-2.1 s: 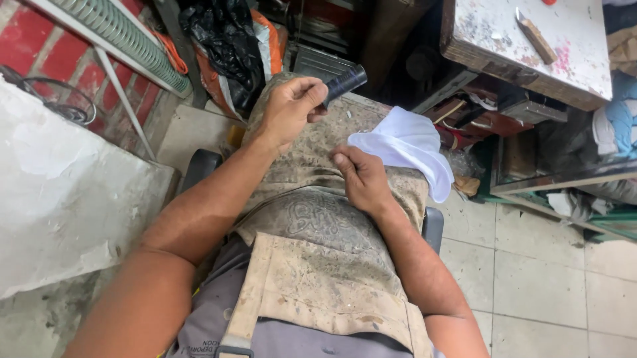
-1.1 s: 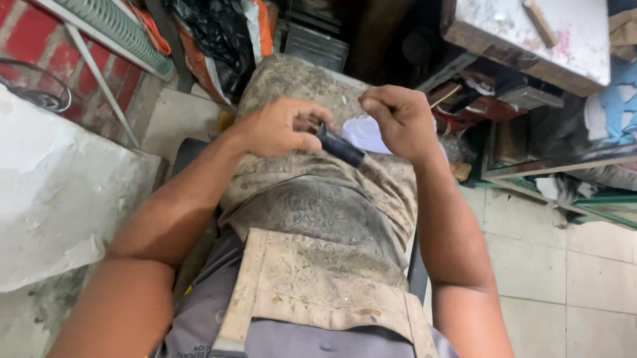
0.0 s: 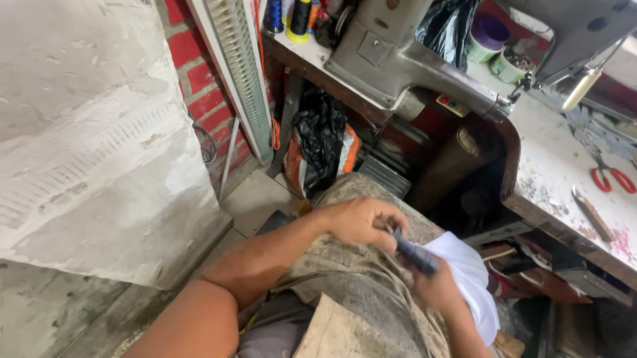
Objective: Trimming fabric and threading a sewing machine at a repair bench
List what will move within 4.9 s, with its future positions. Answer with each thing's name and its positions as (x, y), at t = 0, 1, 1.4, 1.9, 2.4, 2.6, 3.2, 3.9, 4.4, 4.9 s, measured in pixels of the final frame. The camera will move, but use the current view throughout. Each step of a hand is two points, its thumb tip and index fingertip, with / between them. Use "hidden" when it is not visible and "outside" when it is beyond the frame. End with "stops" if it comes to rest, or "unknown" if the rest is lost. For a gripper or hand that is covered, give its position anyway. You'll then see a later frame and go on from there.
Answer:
dark navy thread spool: (414, 254) (412, 229) (391, 230) (410, 243) (383, 238) (410, 235) (383, 249) (371, 236) (401, 241) (374, 242)
left hand: (389, 245)/(398, 231) (391, 230)/(398, 208) (382, 233)/(388, 216) (392, 236)/(400, 221) (378, 236)/(381, 220) (391, 228)/(398, 213) (374, 238)/(382, 225) (368, 236)/(376, 221) (378, 235)/(389, 223) (369, 237)/(380, 221)
right hand: (403, 262)/(402, 270) (386, 259)/(386, 257) (391, 263)/(386, 262) (408, 233)/(414, 246) (396, 251)/(392, 250) (402, 235)/(399, 237) (410, 229)/(408, 232) (389, 250)/(387, 252) (397, 244)/(393, 250) (400, 249)/(397, 254)

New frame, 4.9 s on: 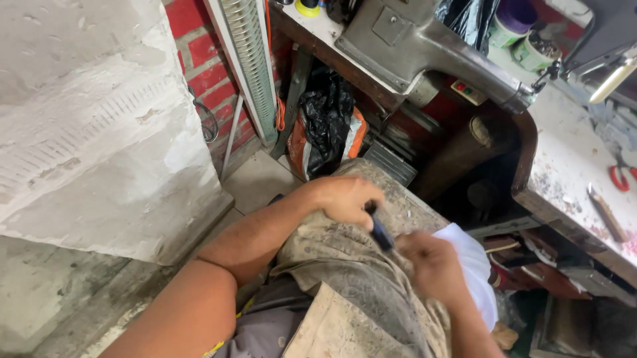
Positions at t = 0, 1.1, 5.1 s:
dark navy thread spool: (379, 231) (383, 253) hidden
right hand: (405, 238)/(402, 243) (404, 224)/(400, 224) (409, 122)/(401, 133)

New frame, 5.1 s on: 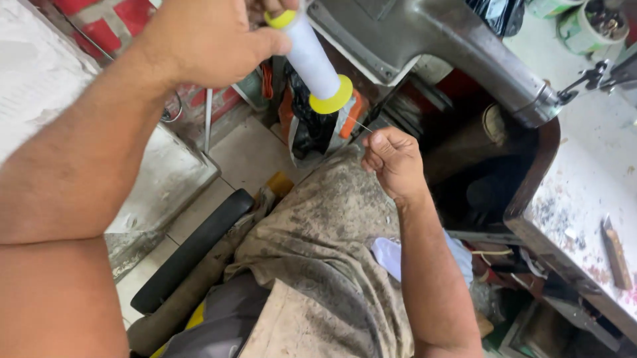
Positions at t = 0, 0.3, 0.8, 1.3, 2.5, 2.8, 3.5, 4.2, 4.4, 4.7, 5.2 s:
white thread spool with yellow ends: hidden (286, 92) (258, 127) (258, 155) hidden hidden (254, 169) stops
strand of white thread: (359, 123) (345, 143) (293, 142) hidden hidden hidden hidden outside outside outside outside
right hand: (376, 136)/(367, 145) (357, 142)/(361, 155) (306, 142)/(316, 158) (249, 174)/(253, 183) (258, 168)/(257, 176) (258, 170)/(257, 176) (269, 89)/(267, 95) outside outside outside outside

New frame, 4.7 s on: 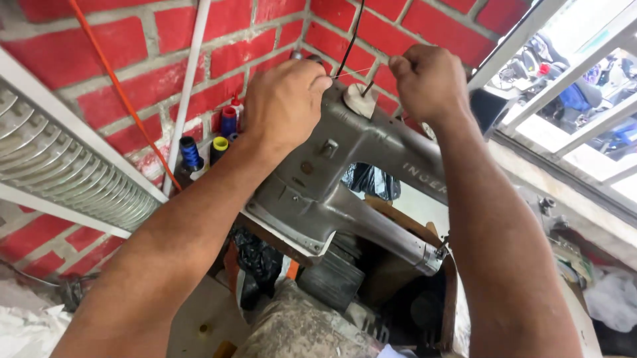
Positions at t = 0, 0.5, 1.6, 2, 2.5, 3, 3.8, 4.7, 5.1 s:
strand of white thread: (356, 72) (375, 129) (379, 119) (481, 242) (579, 238) (571, 228) (522, 254) (502, 264) (541, 255)
left hand: (329, 81)/(317, 89) (339, 106)/(340, 113) (329, 103)/(328, 110) (477, 244)/(505, 222) (568, 224)/(548, 219) (561, 221)/(537, 218) (557, 215)/(530, 215) (562, 219)/(534, 214) (563, 222)/(535, 214)
right hand: (393, 61)/(402, 88) (400, 165)/(404, 169) (435, 136)/(422, 147) (492, 253)/(486, 264) outside/(635, 283) (569, 232)/(570, 240) (505, 271)/(501, 282) (483, 270)/(483, 278) (531, 260)/(533, 271)

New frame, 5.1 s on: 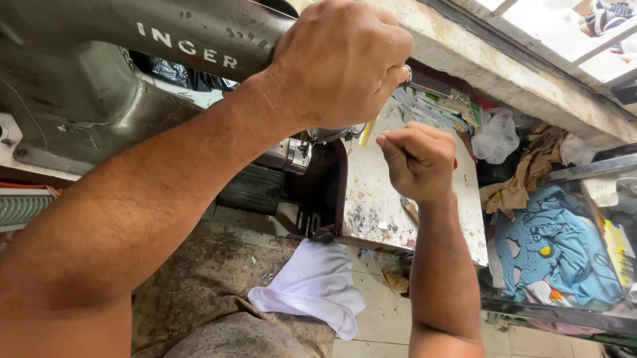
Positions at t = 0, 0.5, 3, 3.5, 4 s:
strand of white thread: (385, 129) (371, 145) (345, 175) (340, 169) (338, 179)
right hand: (379, 137)/(384, 149) (365, 152)/(367, 160) (344, 208)/(340, 209) (339, 206)/(336, 207) (323, 225)/(321, 226)

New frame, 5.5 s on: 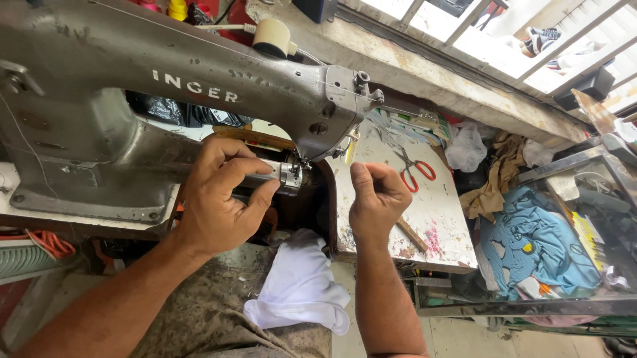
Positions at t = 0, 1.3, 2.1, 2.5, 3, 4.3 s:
left hand: (273, 178)/(269, 170) (328, 135)/(336, 144) (358, 153)/(374, 133) (359, 151)/(381, 125) (361, 169)/(378, 127) (364, 152)/(345, 159)
right hand: (356, 161)/(359, 164) (349, 149)/(349, 156) (348, 156)/(351, 165) (349, 153)/(353, 154) (342, 153)/(345, 165) (352, 147)/(353, 148)

